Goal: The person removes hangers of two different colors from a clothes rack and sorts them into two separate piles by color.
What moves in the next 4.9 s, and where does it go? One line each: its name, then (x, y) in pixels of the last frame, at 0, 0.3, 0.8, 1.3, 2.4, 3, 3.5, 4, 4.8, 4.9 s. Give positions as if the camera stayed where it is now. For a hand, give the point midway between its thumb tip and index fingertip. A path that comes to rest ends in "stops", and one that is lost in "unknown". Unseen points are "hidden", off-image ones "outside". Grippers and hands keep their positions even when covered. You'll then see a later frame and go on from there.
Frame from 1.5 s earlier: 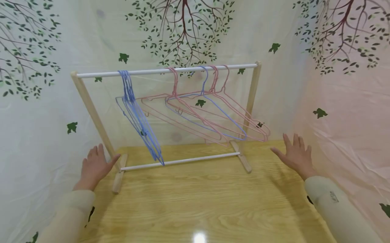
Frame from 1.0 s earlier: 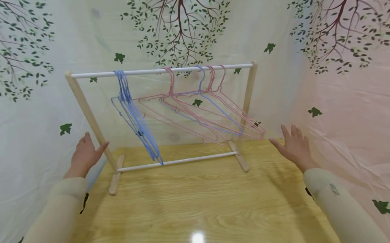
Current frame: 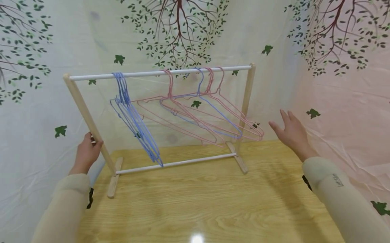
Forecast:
pink wire hanger: (224, 107) (224, 107) (224, 107) (224, 107) (228, 102) (251, 105) (265, 105) (296, 117) (290, 147) (289, 152)
right hand: (276, 115) (270, 111) (254, 109) (245, 111) (249, 107) (267, 109) (284, 120) (314, 136) (307, 161) (305, 165)

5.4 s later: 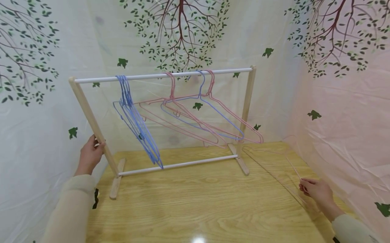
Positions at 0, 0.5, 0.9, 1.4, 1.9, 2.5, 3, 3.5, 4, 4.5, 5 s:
pink wire hanger: (283, 169) (285, 178) stops
pink wire hanger: (216, 113) (216, 113) (216, 113) (216, 113) (216, 113) (216, 113) (217, 113) (221, 109) (230, 110) (247, 113) (266, 122)
right hand: (302, 180) (301, 171) (294, 160) (279, 132) (257, 117) (243, 117) (240, 119) (246, 116) (258, 119) (276, 124) (295, 139)

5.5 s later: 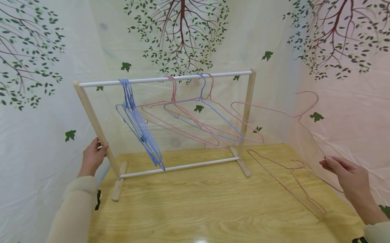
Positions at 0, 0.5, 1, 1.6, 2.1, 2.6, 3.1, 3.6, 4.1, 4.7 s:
pink wire hanger: (292, 138) (323, 132) (295, 148) (293, 176) (285, 188) stops
right hand: (325, 158) (351, 159) (324, 169) (311, 185) (313, 180) (298, 164) (272, 132) (243, 114) (233, 114) (232, 115)

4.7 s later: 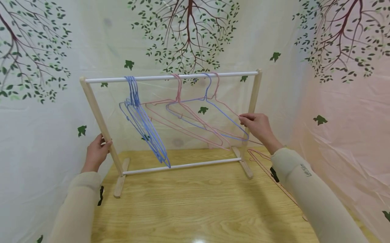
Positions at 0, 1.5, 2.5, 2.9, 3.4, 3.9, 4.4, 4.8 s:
pink wire hanger: (221, 115) (265, 119) (316, 128) (321, 142) (291, 160) (285, 187) (242, 164) (242, 164)
right hand: (240, 117) (290, 136) (338, 148) (341, 158) (317, 175) (306, 187) (317, 189) (303, 177)

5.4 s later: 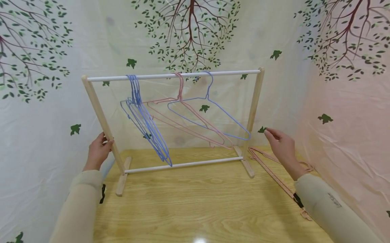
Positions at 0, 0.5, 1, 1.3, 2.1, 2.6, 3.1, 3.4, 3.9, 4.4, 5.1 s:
blue wire hanger: (208, 115) (208, 115) (208, 115) (208, 115) (221, 108) (231, 120) (242, 136) (246, 147) (247, 173) (245, 190) (240, 198)
right hand: (266, 130) (235, 113) (226, 112) (226, 113) (240, 112) (253, 127) (264, 143) (269, 154) (271, 181) (271, 195) (261, 196)

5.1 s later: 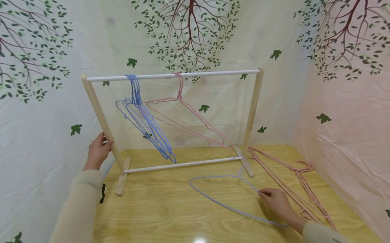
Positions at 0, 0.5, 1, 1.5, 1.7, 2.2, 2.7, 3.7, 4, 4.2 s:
pink wire hanger: (187, 117) (187, 117) (187, 117) (187, 117) (187, 117) (187, 117) (187, 117) (189, 113) (195, 117) (200, 121)
right hand: (259, 194) (259, 189) (254, 178) (250, 152) (246, 142) (218, 119) (204, 120) (212, 122) (220, 127) (226, 131)

